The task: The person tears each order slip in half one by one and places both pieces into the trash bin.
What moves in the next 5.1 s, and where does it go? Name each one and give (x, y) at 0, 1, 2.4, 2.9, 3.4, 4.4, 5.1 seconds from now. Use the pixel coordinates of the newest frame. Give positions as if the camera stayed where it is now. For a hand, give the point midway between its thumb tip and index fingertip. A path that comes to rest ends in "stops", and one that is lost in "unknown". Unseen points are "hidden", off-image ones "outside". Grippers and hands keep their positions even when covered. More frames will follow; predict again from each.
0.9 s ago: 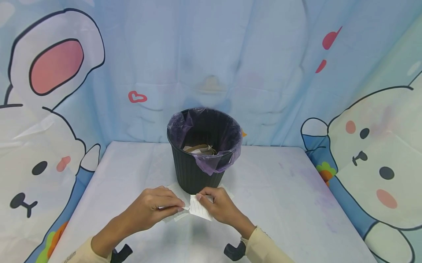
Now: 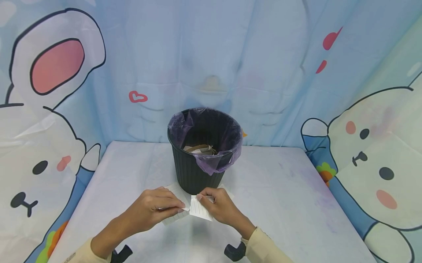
white paper order slip: (193, 209) (194, 207) (207, 135) (208, 139) hidden hidden hidden
white paper order slip: (177, 190) (177, 190) (177, 190) (177, 190) (177, 190) (182, 205) (176, 205)
left hand: (196, 207) (193, 185) (197, 126) (204, 127) (197, 130) (186, 191) (183, 193)
right hand: (210, 197) (214, 191) (226, 130) (228, 131) (234, 131) (270, 175) (262, 181)

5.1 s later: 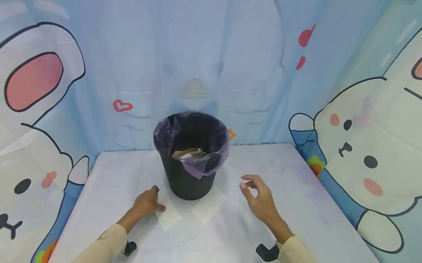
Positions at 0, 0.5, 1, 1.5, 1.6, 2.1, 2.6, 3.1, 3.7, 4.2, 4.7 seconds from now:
white paper order slip: (166, 211) (162, 209) (168, 206) (172, 204) (173, 203) (175, 203) (175, 205) (178, 208) (177, 215) stops
left hand: (175, 198) (173, 198) (175, 199) (179, 198) (180, 198) (182, 200) (176, 190) (188, 200) (189, 202) stops
right hand: (251, 180) (219, 200) (193, 197) (195, 191) (196, 191) (196, 193) (198, 194) (197, 197) stops

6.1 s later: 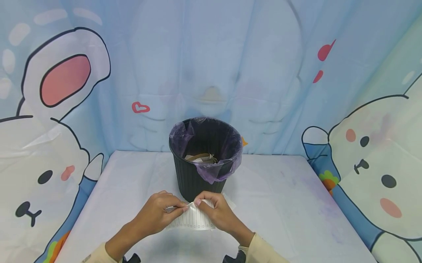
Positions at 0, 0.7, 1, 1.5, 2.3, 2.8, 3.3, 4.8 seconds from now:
white paper order slip: (191, 218) (191, 218) (191, 217) (191, 217) (194, 212) (193, 211) (196, 210) (199, 210)

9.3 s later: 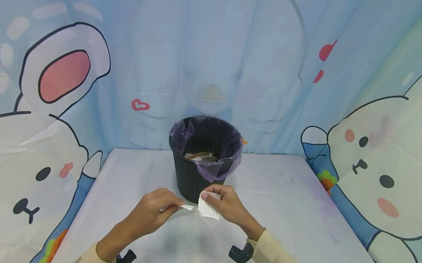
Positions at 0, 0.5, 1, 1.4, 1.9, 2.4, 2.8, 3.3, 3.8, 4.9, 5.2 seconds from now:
white paper order slip: (200, 207) (201, 207) (201, 207) (202, 208) (201, 207) (201, 208) (201, 208) (202, 207) (202, 207) (210, 188) (211, 158)
right hand: (214, 194) (215, 194) (215, 194) (215, 193) (215, 193) (215, 193) (215, 193) (216, 193) (216, 193) (225, 175) (230, 150)

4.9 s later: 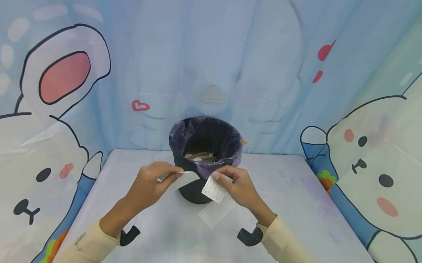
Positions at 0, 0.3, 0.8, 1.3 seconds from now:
white paper order slip: (210, 188) (211, 158) (209, 141) hidden
left hand: (194, 173) (196, 142) (202, 135) (205, 137)
right hand: (225, 175) (230, 150) (227, 132) (229, 133)

